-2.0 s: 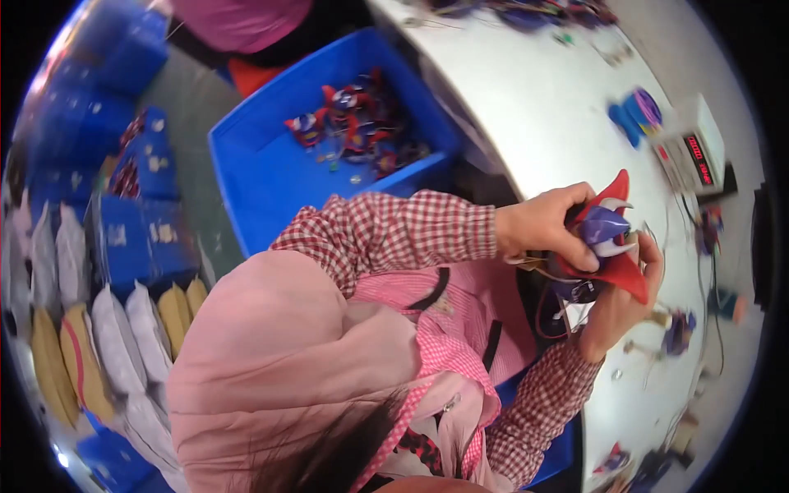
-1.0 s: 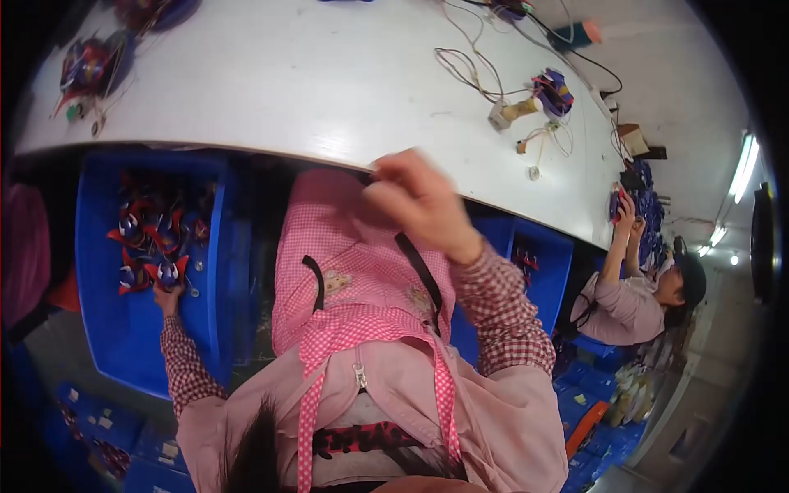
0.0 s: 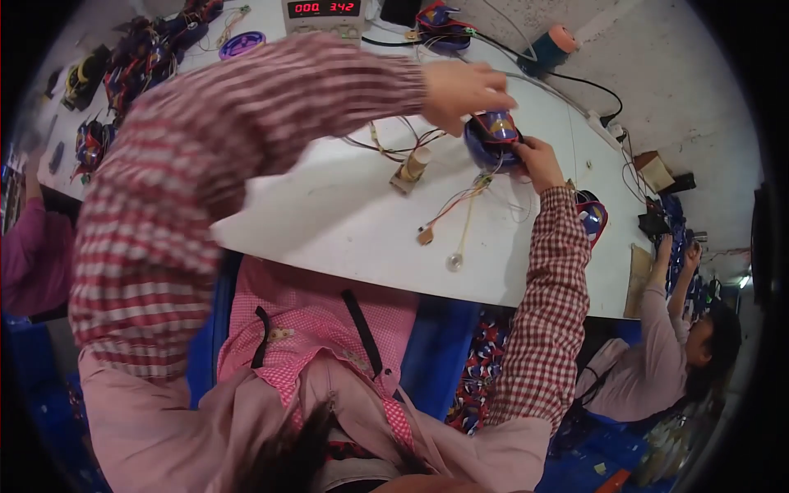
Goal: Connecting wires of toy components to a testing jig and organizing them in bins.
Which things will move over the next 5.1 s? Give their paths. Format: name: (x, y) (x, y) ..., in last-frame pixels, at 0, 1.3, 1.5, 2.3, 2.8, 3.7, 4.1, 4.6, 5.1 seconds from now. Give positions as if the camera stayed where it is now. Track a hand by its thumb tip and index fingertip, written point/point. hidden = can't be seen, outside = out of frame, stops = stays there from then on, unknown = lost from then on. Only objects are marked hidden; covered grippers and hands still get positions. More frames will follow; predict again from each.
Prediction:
purple horned toy with red cape: (496, 124) (192, 214) (197, 166) (197, 178) stops
round purple toy base: (493, 150) (357, 277) (328, 246) (316, 239) (309, 237) stops
taped test jig plug with leads: (411, 170) (411, 170) (411, 170) (416, 168) (322, 232) (304, 238) stops
small circuit boards with wires: (459, 207) (459, 207) (459, 207) (459, 207) (459, 207) (459, 207) (246, 241) (258, 250) (255, 249)
left hand: (458, 123)/(515, 107) (172, 216)/(194, 201) (181, 168)/(202, 153) (289, 208)/(287, 184) (297, 200)/(297, 186) (165, 289)/(166, 283) (197, 285)/(181, 261) (188, 256)/(185, 240) (182, 292)/(168, 276)
right hand: (515, 144)/(510, 141) (389, 251)/(382, 233) (354, 211)/(353, 196) (385, 170)/(400, 163) (307, 241)/(311, 231) (262, 363)/(259, 353) (214, 287)/(217, 269) (215, 322)/(215, 319) (216, 309)/(204, 310)

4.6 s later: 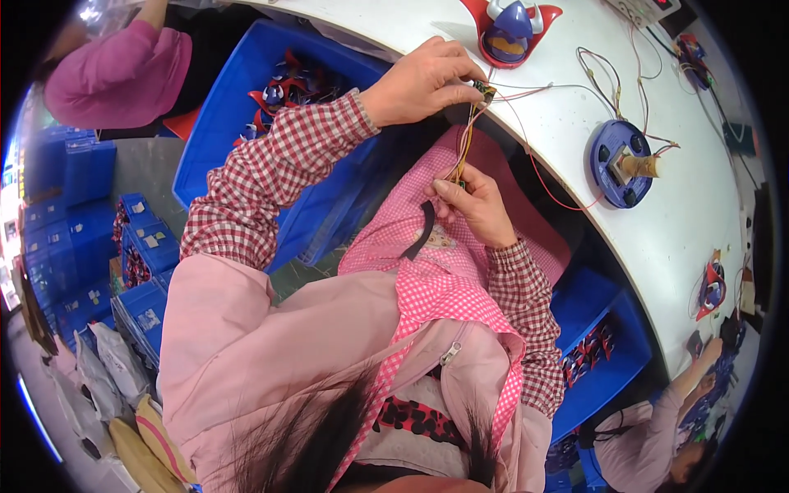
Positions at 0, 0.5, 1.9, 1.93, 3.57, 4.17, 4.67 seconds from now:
small circuit boards with wires: (469, 136) (474, 135) (449, 119) (448, 119) (456, 118) (455, 117) (468, 84)
left hand: (474, 95)/(483, 77) (448, 130)/(438, 101) (444, 162)/(451, 167) (443, 161)/(449, 167) (448, 163)/(447, 174) (449, 161)/(448, 170) (548, 192)/(557, 104)
right hand: (440, 185)/(435, 183) (477, 172)/(452, 166) (451, 183)/(463, 172) (452, 184)/(464, 172) (461, 185)/(467, 179) (459, 184)/(465, 178) (622, 211)/(650, 199)

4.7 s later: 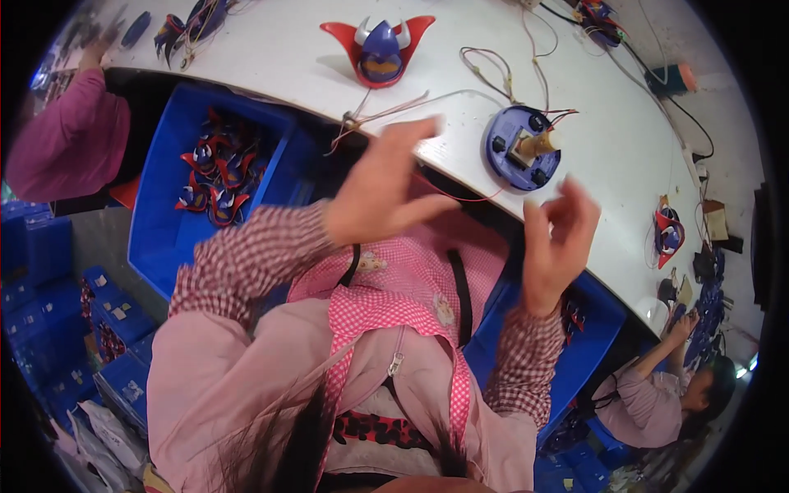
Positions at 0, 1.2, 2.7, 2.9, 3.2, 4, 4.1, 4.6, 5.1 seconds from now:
purple horned toy with red cape: (380, 52) (387, 51) (159, 229) (210, 213) (219, 208) hidden hidden hidden hidden
round purple toy base: (523, 148) (523, 148) (196, 235) (234, 230) hidden hidden hidden hidden hidden
purple horned toy with red cape: (667, 233) (667, 233) (667, 233) (667, 233) (667, 233) (667, 233) (667, 233) (647, 195) (694, 196)
round purple toy base: hidden hidden hidden hidden hidden (680, 202) (680, 202) (682, 214) (673, 239)
left hand: (441, 208)/(429, 124) (388, 88)/(349, 49) (171, 238)/(166, 206) (216, 228)/(214, 209) (249, 219)/(246, 209) (643, 183)/(665, 175) (658, 204)/(683, 181) (641, 203)/(652, 169) (696, 213)/(699, 189)
right hand: (525, 205)/(554, 184) (415, 160)/(432, 115) (235, 195)/(233, 166) (279, 201)/(280, 178) (397, 197)/(406, 174) (655, 229)/(654, 221) (657, 220)/(654, 211) (658, 199)/(651, 198) (667, 248)/(664, 246)

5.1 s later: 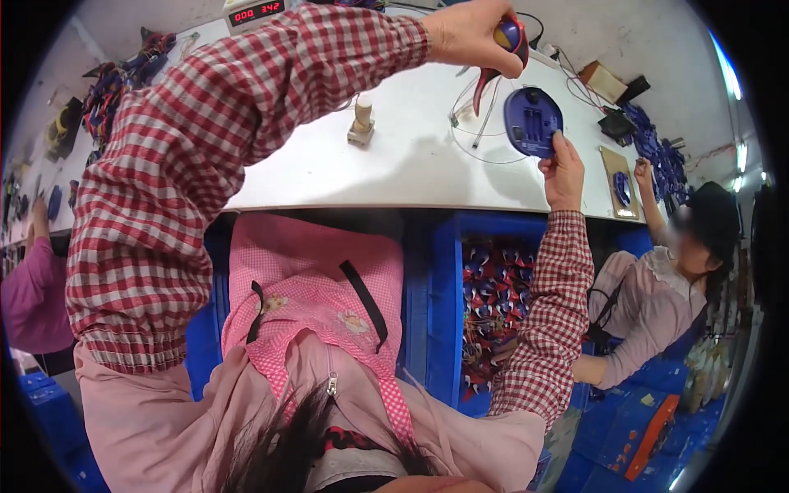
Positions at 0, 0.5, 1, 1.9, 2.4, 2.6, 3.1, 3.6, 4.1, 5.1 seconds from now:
taped test jig plug with leads: (361, 124) (361, 124) (361, 124) (278, 160) (256, 176) (254, 182) (243, 195) stops
purple horned toy with red cape: (504, 44) (161, 335) (138, 170) (135, 157) stops
round purple toy base: (533, 121) (526, 357) (212, 245) (239, 189) (248, 185) (253, 194) stops
small circuit boards with wires: (466, 108) (294, 298) (213, 232) (213, 232) (213, 232) (213, 232) (213, 232) (151, 227) (151, 233) (161, 228)
left hand: (527, 61)/(522, 33) (177, 289)/(178, 233) (143, 180)/(152, 162) (243, 152)/(239, 141) (236, 146)/(237, 140) (230, 156)/(229, 149) (175, 281)/(140, 265) (161, 294)/(165, 285) (151, 310)/(156, 299) (156, 286)/(165, 275)
right hand: (557, 134)/(552, 135) (580, 287)/(566, 282) (293, 213)/(302, 219) (248, 174)/(255, 158) (232, 182)/(242, 173) (235, 182)/(243, 173) (207, 341)/(203, 328) (128, 236)/(116, 223) (125, 223)/(123, 220) (176, 256)/(162, 235)

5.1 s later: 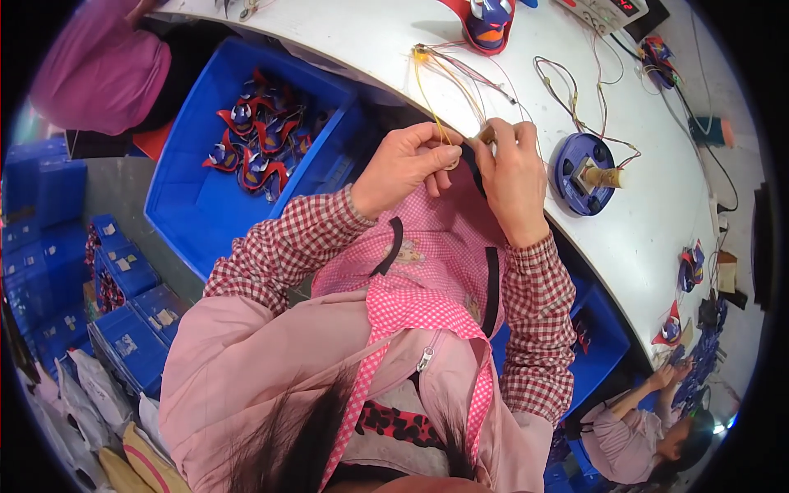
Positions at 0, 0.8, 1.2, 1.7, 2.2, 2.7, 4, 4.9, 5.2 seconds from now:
taped test jig plug with leads: (599, 177) (599, 177) (599, 177) (599, 177) (599, 177) (599, 177) (604, 199) (642, 187) (642, 187)
purple horned toy with red cape: (487, 20) (487, 20) (487, 20) (487, 20) (487, 20) (487, 20) (487, 20) (497, 14) (515, 0)
round purple toy base: (583, 174) (583, 174) (583, 174) (583, 174) (583, 174) (583, 174) (595, 185) (589, 165) (588, 176)
small circuit boards with wires: (446, 92) (471, 101) (474, 97) (472, 100) (471, 97) (468, 96) (494, 104) (443, 76) (545, 101)
left hand: (456, 150)/(460, 145) (491, 152)/(486, 163) (489, 150)/(486, 163) (486, 151)/(487, 165) (490, 152)/(490, 165) (489, 150)/(486, 168) (573, 225)/(595, 150) (510, 40)/(474, 10) (525, 16)/(524, 14)
right hand: (487, 143)/(499, 117) (504, 173)/(511, 156) (504, 167)/(513, 160) (500, 169)/(508, 165) (503, 171)/(510, 165) (498, 170)/(505, 165) (604, 190)/(613, 190) (448, 80)/(452, 65) (563, 87)/(563, 83)

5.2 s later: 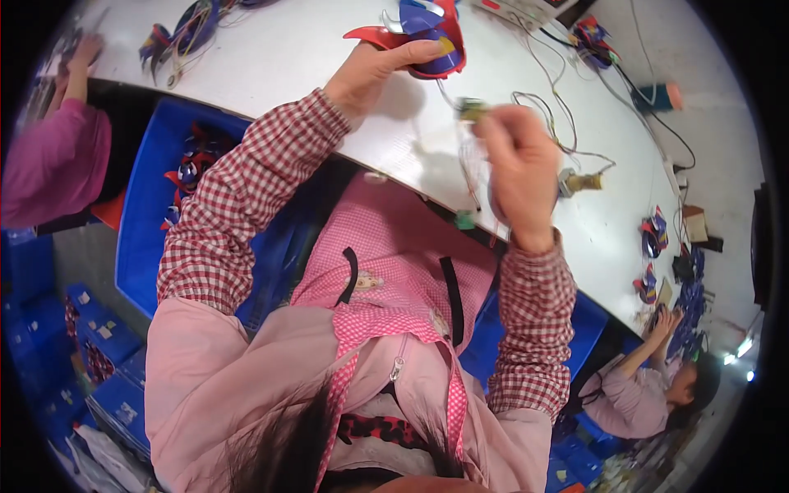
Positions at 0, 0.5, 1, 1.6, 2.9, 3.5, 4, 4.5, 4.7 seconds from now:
purple horned toy with red cape: (427, 35) (529, 177) (181, 240) (171, 237) hidden hidden hidden hidden hidden
round purple toy base: (523, 202) (525, 211) (219, 290) hidden hidden hidden hidden hidden hidden
small circuit boards with wires: (470, 136) (359, 212) (254, 294) hidden hidden hidden hidden hidden hidden
purple horned toy with red cape: (653, 233) (653, 233) (653, 233) (653, 233) (653, 233) (566, 162) (553, 150) (604, 50) hidden
round purple toy base: hidden hidden hidden hidden (634, 192) (634, 192) (600, 193) (707, 201) (718, 214)
left hand: (438, 52)/(440, 45) (520, 211)/(509, 173) (213, 279)/(198, 225) (169, 247)/(168, 242) (510, 206)/(547, 184) (560, 187)/(585, 148) (546, 164)/(579, 140) (593, 85)/(607, 63) unknown
right hand: (486, 123)/(485, 117) (552, 190)/(562, 178) (236, 252)/(225, 220) (365, 217)/(369, 196) (569, 208)/(593, 205) (618, 222)/(614, 231) (614, 196)/(618, 197) (704, 214)/(702, 205) (719, 232)/(715, 227)

